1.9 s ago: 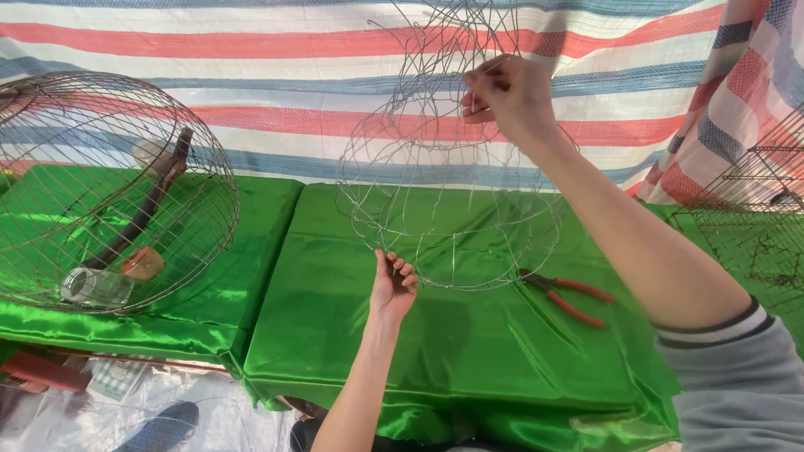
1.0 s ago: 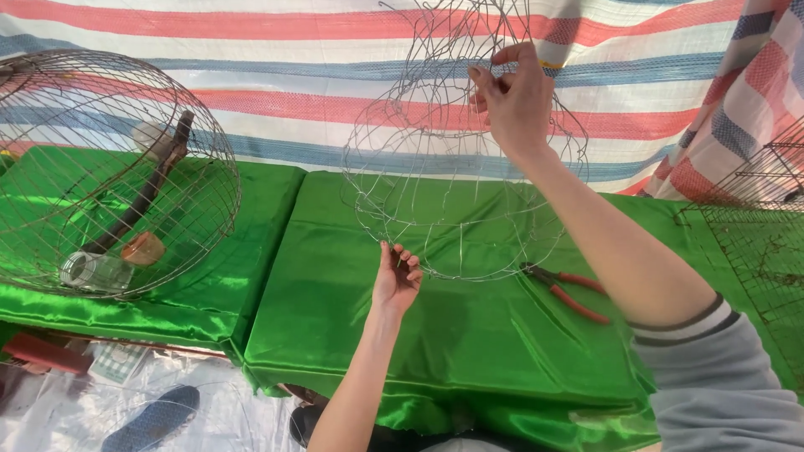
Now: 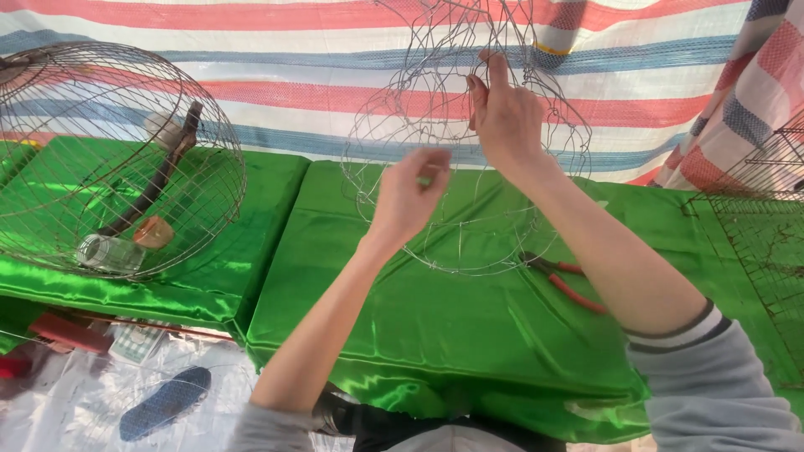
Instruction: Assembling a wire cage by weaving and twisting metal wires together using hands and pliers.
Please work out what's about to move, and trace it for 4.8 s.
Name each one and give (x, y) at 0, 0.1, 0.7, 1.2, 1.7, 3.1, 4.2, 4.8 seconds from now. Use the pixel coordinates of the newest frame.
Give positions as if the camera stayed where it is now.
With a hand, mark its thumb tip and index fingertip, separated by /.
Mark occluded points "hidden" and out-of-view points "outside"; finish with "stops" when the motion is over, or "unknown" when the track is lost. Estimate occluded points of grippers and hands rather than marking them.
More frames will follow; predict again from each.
unfinished silver wire cage: (466, 143) (468, 142) (470, 140) (470, 143) (465, 126) (465, 111) (468, 136) (471, 137)
left hand: (443, 174)/(451, 154) (464, 145)/(459, 128) (483, 115)/(476, 127) (481, 108)/(470, 121) (474, 58)/(465, 77) (480, 49)/(470, 68) (469, 216)/(474, 203) (464, 231)/(477, 221)
right hand: (471, 75)/(480, 60) (471, 75)/(482, 58) (496, 107)/(509, 68) (473, 262)/(466, 260) (471, 243)/(461, 243) (465, 197)/(453, 186) (466, 247)/(454, 236) (485, 186)/(476, 230)

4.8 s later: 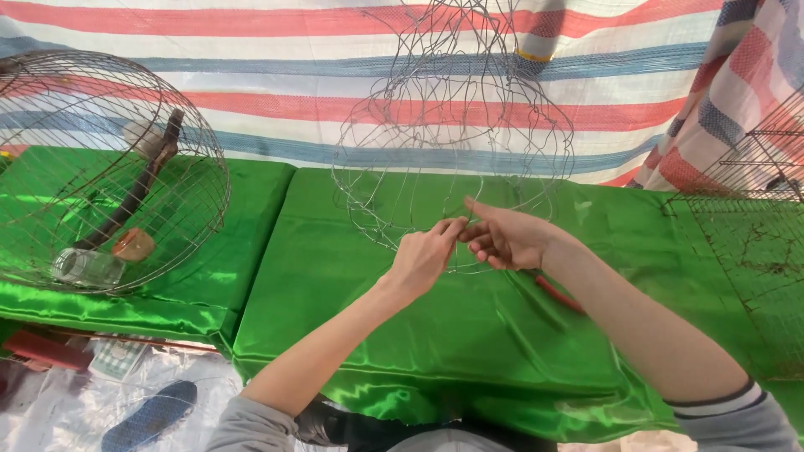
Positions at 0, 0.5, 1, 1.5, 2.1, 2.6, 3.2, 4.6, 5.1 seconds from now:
left hand: (449, 239)/(461, 228) (448, 245)/(453, 253) (440, 238)/(454, 235) (439, 233)/(454, 228) (444, 232)/(450, 233) (446, 233)/(446, 241) (443, 238)/(448, 241) (469, 216)/(478, 224) (460, 242)/(467, 235)
right hand: (468, 194)/(460, 238) (478, 240)/(465, 250) (471, 262)/(460, 267) (469, 252)/(459, 258) (467, 240)/(458, 246) (465, 232)/(452, 245) (459, 235)/(452, 239) (456, 245)/(447, 258) (459, 237)/(445, 254)

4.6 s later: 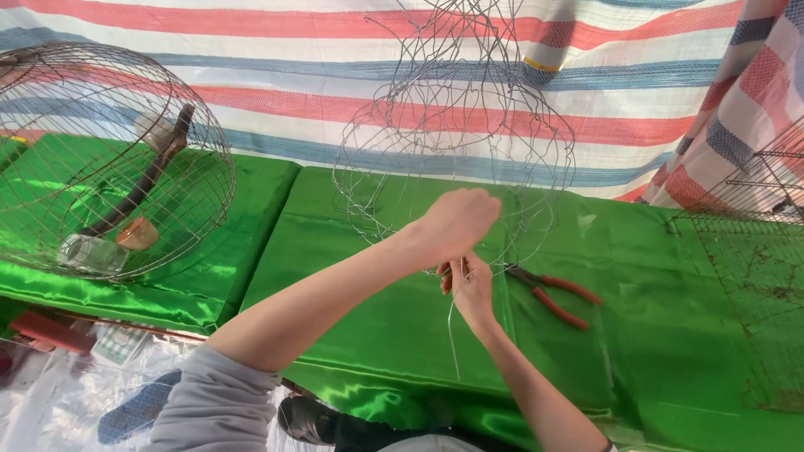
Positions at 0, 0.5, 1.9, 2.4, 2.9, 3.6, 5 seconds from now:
left hand: (467, 223)/(475, 230) (458, 248)/(466, 241) (467, 241)/(475, 236) (464, 238)/(460, 244) (470, 234)/(463, 240) stops
right hand: (454, 251)/(444, 263) (457, 243)/(442, 259) (458, 259)/(447, 263) (459, 257)/(451, 257) (460, 258)/(448, 254) (468, 238)/(452, 258) (467, 263)/(450, 280)

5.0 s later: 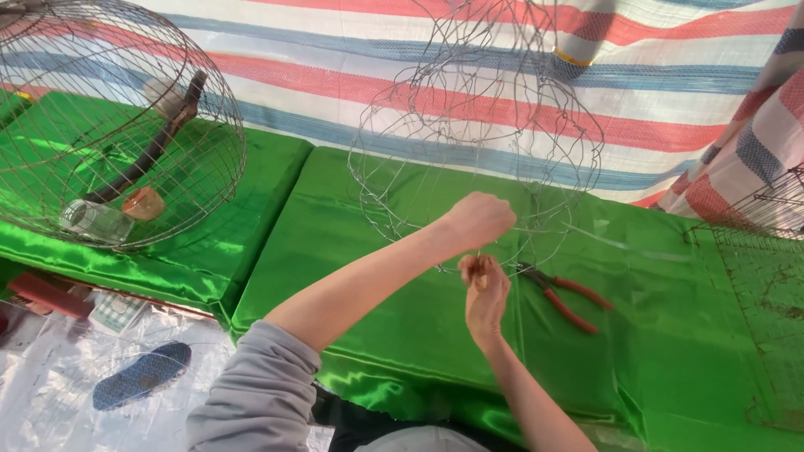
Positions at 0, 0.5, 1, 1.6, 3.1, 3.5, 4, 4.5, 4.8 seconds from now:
left hand: (488, 227)/(485, 233) (482, 224)/(483, 231) (487, 228)/(485, 232) (471, 256)/(492, 230) (469, 222)/(484, 238) (467, 224)/(476, 242) (461, 220)/(470, 233) (463, 222)/(475, 232) (464, 226)/(470, 238)
right hand: (487, 260)/(468, 276) (472, 256)/(465, 260) (475, 259)/(460, 283) (462, 252)/(449, 269) (580, 233)/(559, 226) (574, 243)/(557, 236) (521, 307)/(514, 277) (448, 325)/(454, 297) (436, 303)/(429, 282)

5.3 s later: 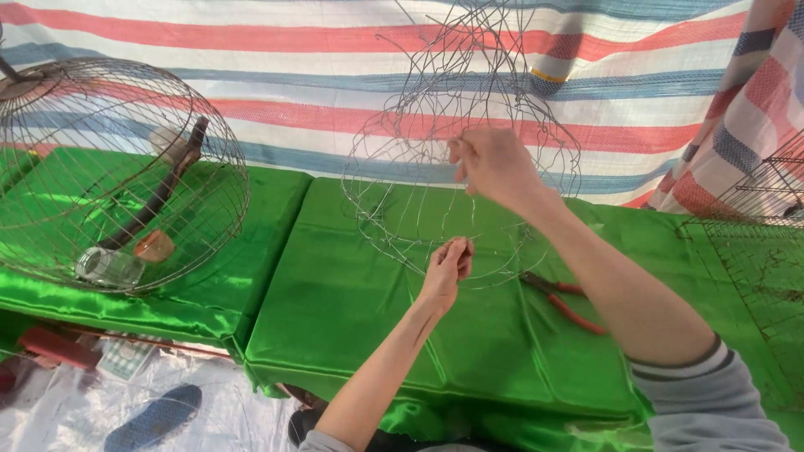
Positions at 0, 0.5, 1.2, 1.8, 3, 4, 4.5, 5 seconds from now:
left hand: (463, 240)/(472, 254) (466, 243)/(477, 260) (456, 252)/(473, 241) (463, 304)/(465, 283) (466, 302)/(463, 279) (482, 253)/(468, 246) (467, 243)/(472, 224) (465, 265)/(471, 227)
right hand: (457, 147)/(449, 165) (458, 135)/(456, 154) (448, 126)/(469, 153) (458, 135)/(464, 147) (456, 126)/(463, 145) (461, 132)/(466, 145) (455, 142)/(457, 152) (495, 239)/(484, 232)

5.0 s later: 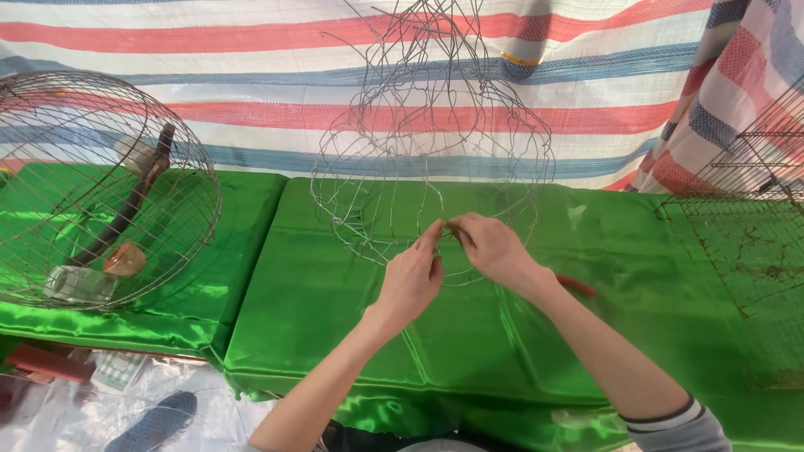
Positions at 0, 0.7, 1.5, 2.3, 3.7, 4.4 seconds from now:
left hand: (432, 263)/(437, 223) (437, 239)/(455, 249) (438, 245)/(454, 253) (443, 242)/(463, 264) (451, 250)/(457, 265) (458, 255)/(460, 266)
right hand: (461, 234)/(451, 228) (448, 236)/(453, 243) (440, 236)/(464, 251) (432, 226)/(454, 257) (439, 176)/(420, 223) (429, 178)/(421, 223)

